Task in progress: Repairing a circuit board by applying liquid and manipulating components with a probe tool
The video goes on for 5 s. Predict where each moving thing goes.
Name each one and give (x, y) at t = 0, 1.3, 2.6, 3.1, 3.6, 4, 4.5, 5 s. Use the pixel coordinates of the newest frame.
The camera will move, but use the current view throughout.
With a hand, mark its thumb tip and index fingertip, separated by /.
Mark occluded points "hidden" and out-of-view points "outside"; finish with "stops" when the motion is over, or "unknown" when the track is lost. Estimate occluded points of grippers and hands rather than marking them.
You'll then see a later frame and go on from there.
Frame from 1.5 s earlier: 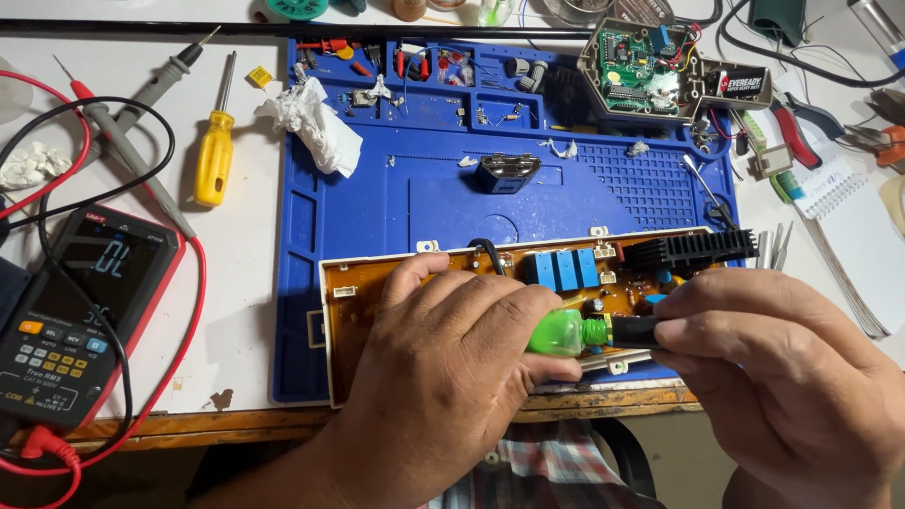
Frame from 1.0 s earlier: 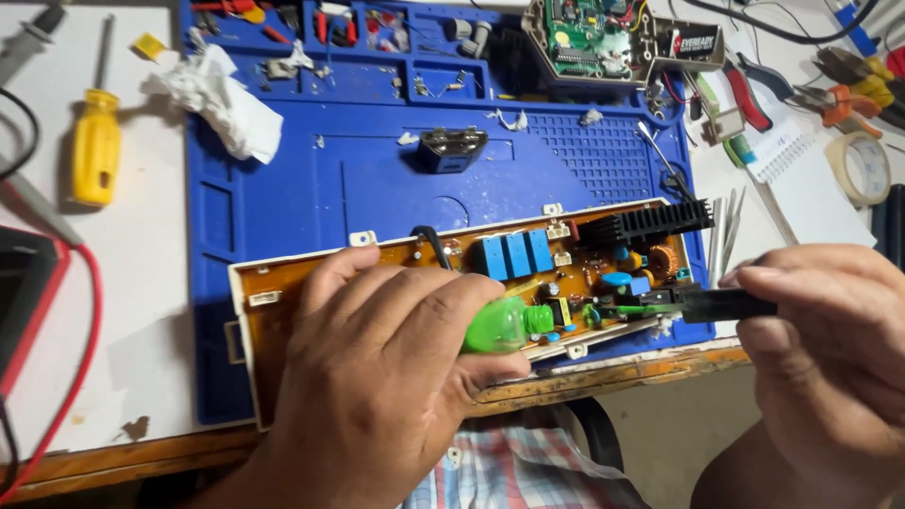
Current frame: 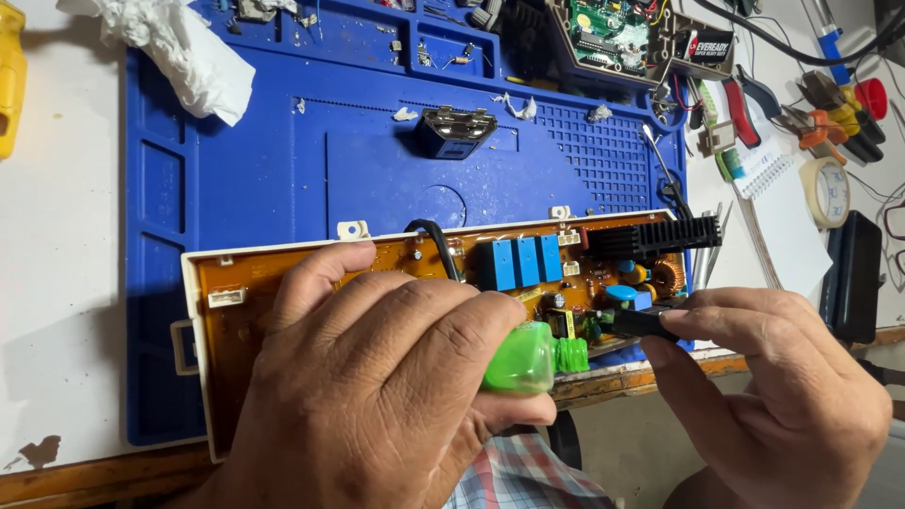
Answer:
black cap with applicator brush: (643, 325) (638, 325) (633, 340) (630, 349) (633, 356) (636, 350) (750, 371) (729, 386)
left hand: (517, 351)/(511, 308) (572, 395)/(514, 304) (574, 391)/(513, 304) (574, 396)/(512, 307) (575, 398)/(509, 310) (572, 396)/(509, 311) (573, 403)/(518, 328) (487, 354)/(521, 322)
right hand: (648, 336)/(680, 323) (645, 321)/(670, 318) (634, 347)/(662, 336) (641, 359)/(672, 350) (632, 375)/(658, 359) (637, 362)/(670, 353) (673, 379)/(705, 355) (621, 380)/(649, 349)

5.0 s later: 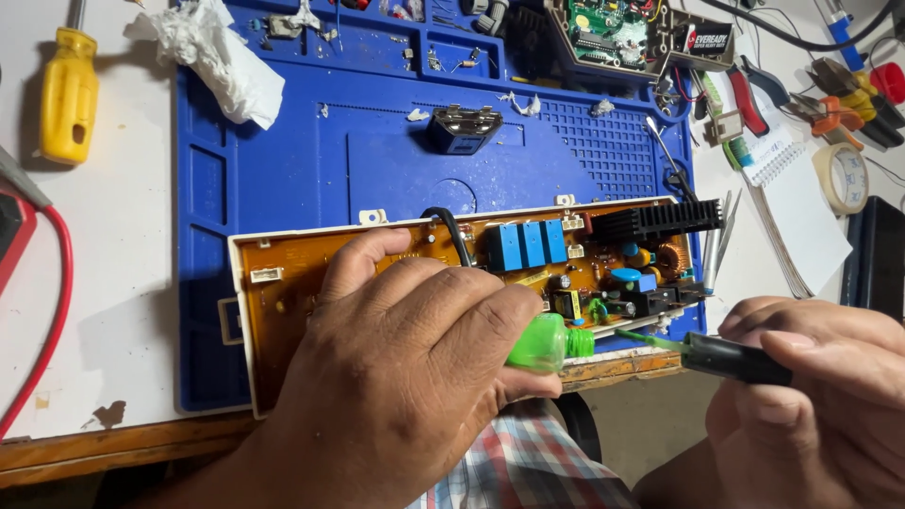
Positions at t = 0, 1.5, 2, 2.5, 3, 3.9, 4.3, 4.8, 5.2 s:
black cap with applicator brush: (730, 359) (639, 335) (742, 335) (682, 341) (642, 329) (642, 335) (641, 333) (631, 330) (622, 332)
left hand: (497, 329)/(527, 298) (566, 374)/(525, 304) (561, 372)/(520, 300) (569, 371)/(522, 292) (563, 371)/(522, 295) (549, 352)/(521, 290) (568, 372)/(522, 290) stops
right hand: (627, 357)/(653, 327) (642, 362)/(665, 315) (788, 355)/(790, 312) (695, 354)/(719, 325) (649, 341)/(660, 322) (645, 341)/(655, 323) (649, 344)/(659, 322) (641, 344)/(648, 321) (632, 342)/(640, 324)

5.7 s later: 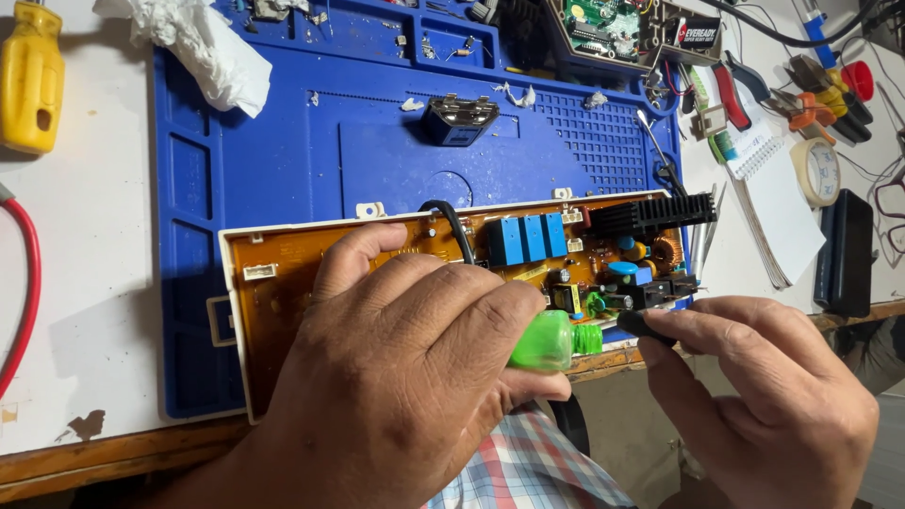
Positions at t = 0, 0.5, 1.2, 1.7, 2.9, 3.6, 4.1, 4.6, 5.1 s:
small green bottle: (547, 342) (545, 342) (545, 344) (546, 340) (547, 328) (522, 320) (538, 331) (570, 354) (570, 380)
black cap with applicator brush: (639, 325) (647, 319) (642, 323) (656, 309) (708, 326) (710, 314) (692, 306) (692, 287) (659, 281)
left hand: (582, 384)/(532, 296) (585, 380)/(528, 297) (582, 381)/(533, 295) (583, 377)/(533, 287) (583, 378)/(539, 290) (564, 369)/(498, 276) (576, 377)/(522, 281) (604, 393)/(545, 306) (607, 461)/(558, 325)
right hand: (649, 333)/(655, 316) (654, 322)/(660, 310) (652, 322)/(663, 308) (662, 312)/(673, 297) (723, 337)/(737, 307) (712, 329)/(725, 298) (699, 324)/(710, 292) (710, 303)/(731, 265) (673, 289)/(674, 257)

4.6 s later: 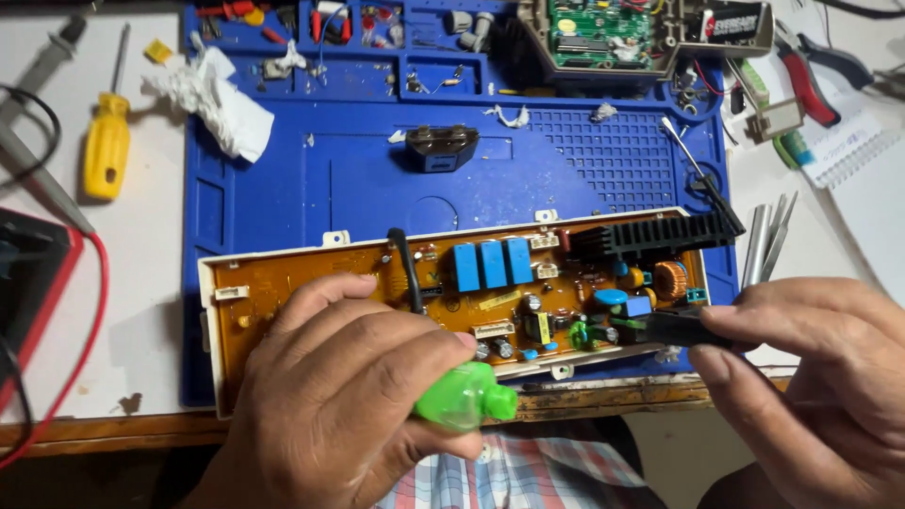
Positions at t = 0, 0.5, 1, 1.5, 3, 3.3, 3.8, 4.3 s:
small green bottle: (462, 397) (462, 424) (463, 426) (505, 487) outside outside outside hidden
black cap with applicator brush: (682, 329) (627, 321) (684, 319) outside outside outside outside hidden
left hand: (482, 443)/(453, 345) outside/(467, 365) (487, 473)/(461, 369) outside/(502, 448) outside outside outside outside
right hand: (705, 350)/(729, 306) (645, 332)/(643, 296) (686, 341)/(677, 298) (777, 484)/(797, 433) outside outside outside outside

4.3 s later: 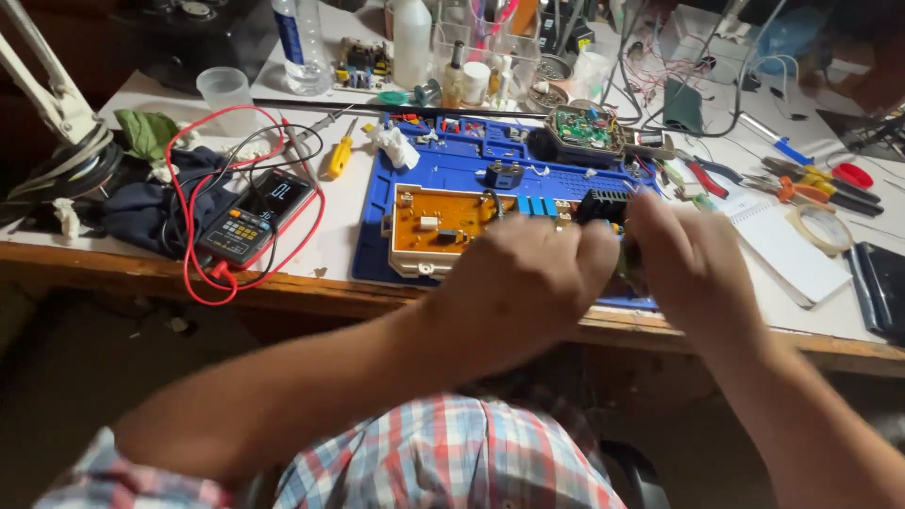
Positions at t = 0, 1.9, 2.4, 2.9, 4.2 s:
right hand: (654, 206)/(658, 275) (556, 21)/(534, 26) (626, 312)/(577, 265) (544, 413)/(524, 392) (725, 335)/(731, 330)

